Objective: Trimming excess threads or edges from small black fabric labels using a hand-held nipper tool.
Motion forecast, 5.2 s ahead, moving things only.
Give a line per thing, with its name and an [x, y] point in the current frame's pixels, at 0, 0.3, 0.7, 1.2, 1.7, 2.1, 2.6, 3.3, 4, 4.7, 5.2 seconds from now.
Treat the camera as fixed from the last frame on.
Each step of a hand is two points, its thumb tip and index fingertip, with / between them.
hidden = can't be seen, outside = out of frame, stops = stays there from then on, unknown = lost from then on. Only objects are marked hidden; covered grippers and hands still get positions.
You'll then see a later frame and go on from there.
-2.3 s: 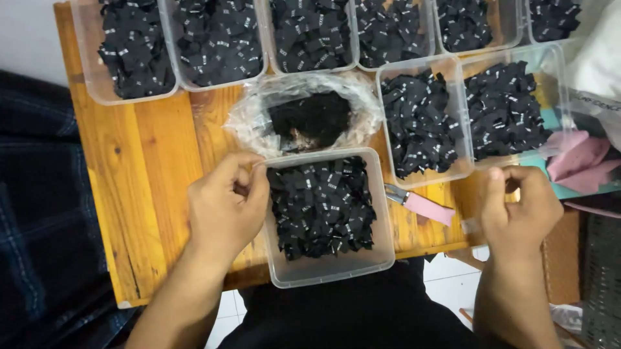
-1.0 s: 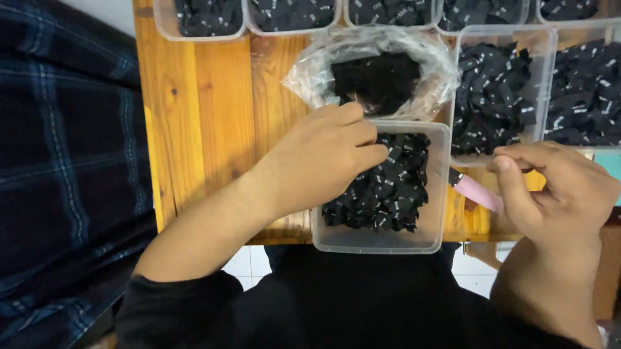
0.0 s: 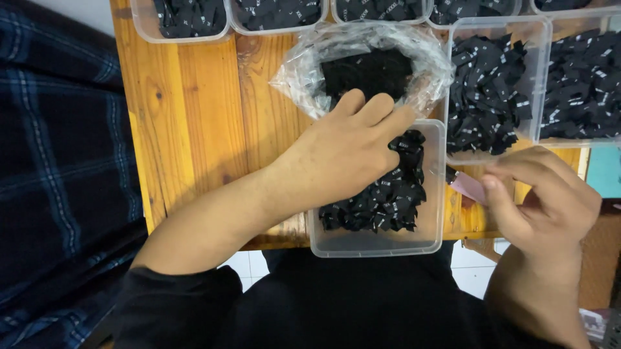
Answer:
pink-handled thread nipper: [467, 185] [467, 185] [460, 183] [541, 156] [439, 86] [422, 63] [417, 68] [413, 81] [403, 84] stops
small black fabric label: hidden hidden [399, 108] [384, 78] [378, 84] [357, 43] [368, 31] [382, 49] [378, 55] stops
left hand: [374, 139]/[361, 170] [381, 156]/[378, 154] [391, 123]/[397, 97] [377, 89]/[388, 75] [371, 91]/[372, 82] [356, 55]/[357, 39] [364, 37]/[365, 35] [380, 59]/[382, 47] [376, 63]/[378, 56] stops
right hand: [488, 170]/[494, 167] [474, 182]/[482, 183] [450, 201]/[459, 165] [526, 167]/[510, 126] [389, 91]/[391, 84] [394, 69]/[394, 31] [413, 72]/[401, 37] [409, 80]/[397, 53] [403, 85]/[393, 48] stops

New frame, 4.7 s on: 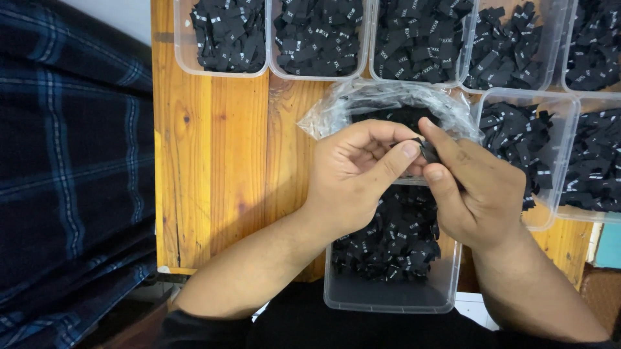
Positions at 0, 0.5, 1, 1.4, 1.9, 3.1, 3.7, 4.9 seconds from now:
pink-handled thread nipper: [432, 155] [433, 155] [452, 167] [460, 167] [442, 166] [423, 152] [417, 143] [422, 152]
small black fabric label: [416, 142] [417, 143] [414, 140] [406, 134] [408, 136] [382, 114] [374, 116] [393, 133]
left hand: [413, 151]/[418, 141] [414, 151]/[418, 141] [410, 150]/[415, 138] [403, 144]/[409, 132] [409, 146]/[403, 142] [386, 124]/[371, 127] [384, 126]/[372, 136] [401, 143]/[386, 150]
right hand: [434, 165]/[431, 126] [435, 164]/[430, 125] [435, 170]/[436, 139] [435, 176]/[451, 133] [424, 179]/[439, 143] [426, 198]/[434, 132] [440, 168]/[441, 154] [435, 166]/[430, 153]

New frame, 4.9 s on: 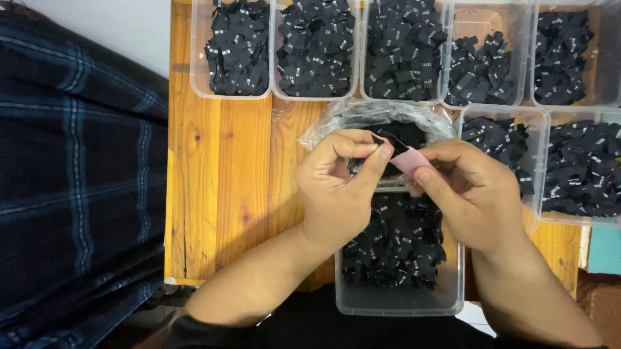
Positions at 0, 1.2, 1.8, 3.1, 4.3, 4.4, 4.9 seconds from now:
pink-handled thread nipper: [408, 159] [465, 169] [438, 175] [425, 178] stops
small black fabric label: [378, 141] [400, 157] [397, 150] [400, 159] [404, 162] [404, 161] [406, 167]
left hand: [386, 149]/[374, 156] [403, 168]/[399, 155] [389, 153]/[395, 147] [397, 166]/[399, 161] [401, 169]/[403, 166] [401, 171]/[403, 166] [403, 172]/[404, 174]
right hand: [419, 171]/[415, 160] [446, 184]/[447, 151] [435, 185]/[424, 185] [427, 188]/[421, 182] [424, 188]/[419, 195] stops

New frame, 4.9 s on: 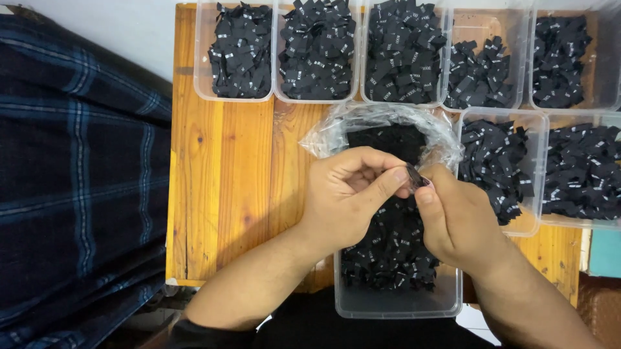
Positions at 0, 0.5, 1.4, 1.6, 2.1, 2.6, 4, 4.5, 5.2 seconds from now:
pink-handled thread nipper: [423, 181] [429, 177] [423, 178] [427, 178] [423, 181] [429, 177] [423, 177] [431, 175] [454, 178]
small black fabric label: [407, 168] [406, 164] [404, 163] [405, 164] [401, 166] [385, 151] [394, 158] [392, 150] [398, 164]
left hand: [404, 172]/[405, 174] [402, 171]/[403, 167] [403, 170]/[404, 168] [401, 171]/[403, 169] [400, 171]/[401, 176] [392, 161]/[397, 143] [395, 166]/[399, 156] [389, 161]/[396, 144] [400, 167]/[409, 147]
right hand: [424, 191]/[420, 196] [436, 183]/[432, 203] [426, 186]/[431, 200] [429, 186]/[419, 192] [425, 188]/[426, 200] [431, 186]/[422, 186] [424, 186]/[421, 185] [436, 182]/[427, 191] [466, 181]/[428, 142]

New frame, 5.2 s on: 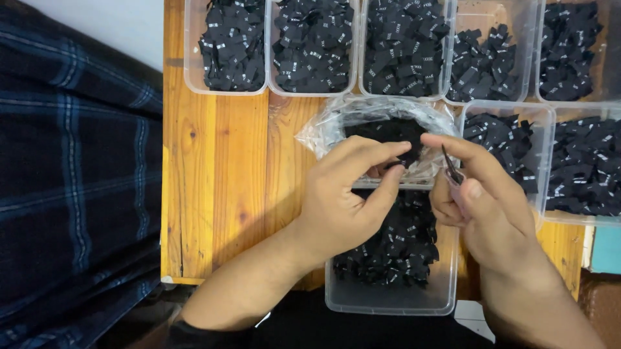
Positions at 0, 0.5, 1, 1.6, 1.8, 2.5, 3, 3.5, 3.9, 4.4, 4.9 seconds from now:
pink-handled thread nipper: [455, 178] [448, 181] [443, 173] [449, 181] [450, 178] [440, 183] stops
left hand: [398, 166]/[408, 146] [395, 168]/[406, 154] [389, 172]/[392, 168] [395, 166]/[393, 162] [394, 160]/[398, 149] [393, 165]/[395, 153] [395, 169]/[402, 158] [397, 172]/[403, 163] [396, 172]/[402, 163] [393, 169]/[399, 160] [396, 174]/[401, 165]
right hand: [467, 182]/[428, 139] [456, 192]/[422, 153] [449, 182]/[421, 152] [429, 183]/[441, 158] [433, 179]/[444, 157] [430, 183]/[433, 164] [428, 183]/[430, 166] [426, 187]/[429, 167] [425, 185]/[427, 169] [434, 183]/[434, 165] [428, 186]/[430, 169]

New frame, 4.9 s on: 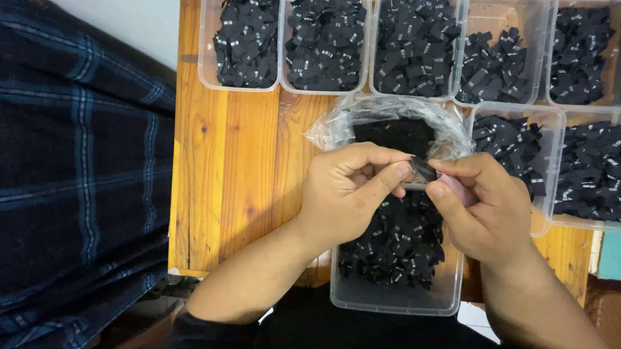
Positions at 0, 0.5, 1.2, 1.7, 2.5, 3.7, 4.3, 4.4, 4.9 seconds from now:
pink-handled thread nipper: [446, 182] [449, 183] [485, 163] [486, 163] [465, 162] [571, 175] [502, 194] [508, 189] [520, 193]
small black fabric label: [410, 162] [410, 162] [397, 140] hidden hidden hidden hidden hidden hidden
left hand: [406, 169]/[411, 161] [405, 168]/[412, 162] [391, 150]/[404, 132] [394, 71]/[408, 59] [423, 137]/[442, 128] [416, 172]/[424, 158] [404, 164]/[406, 166] stops
right hand: [436, 184]/[438, 167] [436, 182]/[439, 167] [462, 163]/[481, 141] [463, 160]/[483, 142] [447, 172]/[463, 142] [550, 166]/[544, 158] [478, 195]/[477, 189] [480, 191]/[484, 188] [496, 201]/[498, 186]

